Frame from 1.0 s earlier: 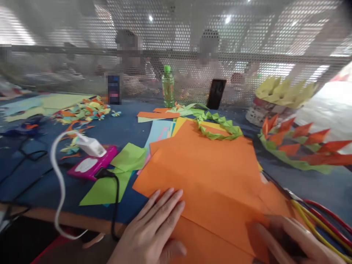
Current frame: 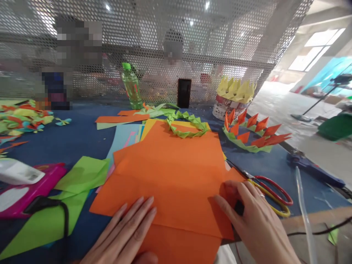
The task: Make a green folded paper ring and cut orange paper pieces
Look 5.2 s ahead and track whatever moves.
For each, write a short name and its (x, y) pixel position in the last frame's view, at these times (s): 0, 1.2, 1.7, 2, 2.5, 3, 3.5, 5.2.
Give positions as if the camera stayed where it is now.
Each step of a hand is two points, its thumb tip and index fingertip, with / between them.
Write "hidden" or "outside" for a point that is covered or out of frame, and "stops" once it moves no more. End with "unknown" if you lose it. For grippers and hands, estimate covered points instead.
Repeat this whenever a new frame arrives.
folded orange paper strip: (165, 202) (176, 197) (180, 193) (179, 198) (178, 237) (185, 223) (176, 212) (173, 215)
right hand: (217, 198)/(225, 190) (220, 196)/(216, 186) (228, 197)/(223, 185) unknown

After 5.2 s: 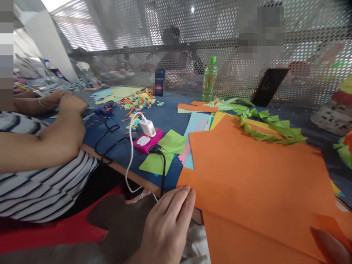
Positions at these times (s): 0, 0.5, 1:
folded orange paper strip: (253, 209) (249, 213) (245, 205)
left hand: (180, 204)/(197, 193) (206, 239)/(214, 210) outside/(222, 217)

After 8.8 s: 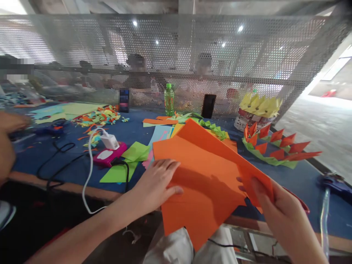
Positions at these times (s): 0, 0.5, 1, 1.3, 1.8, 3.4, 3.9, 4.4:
folded orange paper strip: (228, 158) (234, 154) (229, 158) (215, 153) (205, 191) (216, 225) (227, 246) (214, 251)
flat orange paper strip: (195, 189) (197, 178) (197, 163) (181, 209) stops
red and yellow handled scissors: (300, 202) (300, 202) (300, 202) (300, 202) (276, 196) hidden hidden outside
left hand: (180, 186)/(179, 167) (181, 185)/(182, 178) (180, 165)/(184, 154) (211, 201)/(206, 168) (203, 185)/(200, 182) (218, 214)/(212, 191) (227, 234)/(223, 206) outside
right hand: (253, 183)/(245, 178) (255, 189)/(246, 186) (255, 191)/(245, 188) (243, 199)/(237, 207) (284, 196)/(282, 195) unknown

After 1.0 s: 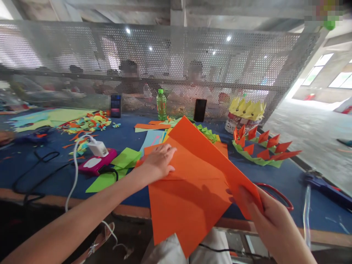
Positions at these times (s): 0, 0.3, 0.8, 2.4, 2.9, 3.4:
folded orange paper strip: (217, 160) (204, 156) (194, 194) (205, 228) (214, 249) (202, 255)
flat orange paper strip: (187, 167) (165, 214) stops
red and yellow handled scissors: (272, 194) (272, 194) (262, 195) hidden hidden outside
left hand: (172, 169)/(176, 158) (200, 205)/(196, 171) (191, 189)/(189, 186) (206, 217)/(201, 195) (213, 237)/(210, 209) outside
right hand: (241, 191)/(234, 189) (230, 200)/(225, 208) (270, 195)/(268, 193) unknown

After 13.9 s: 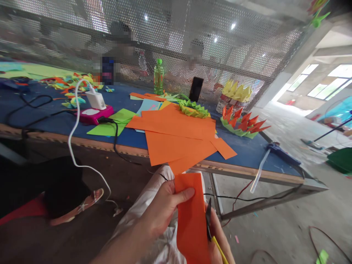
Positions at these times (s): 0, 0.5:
left hand: (201, 190)/(200, 194) (202, 197)/(203, 197)

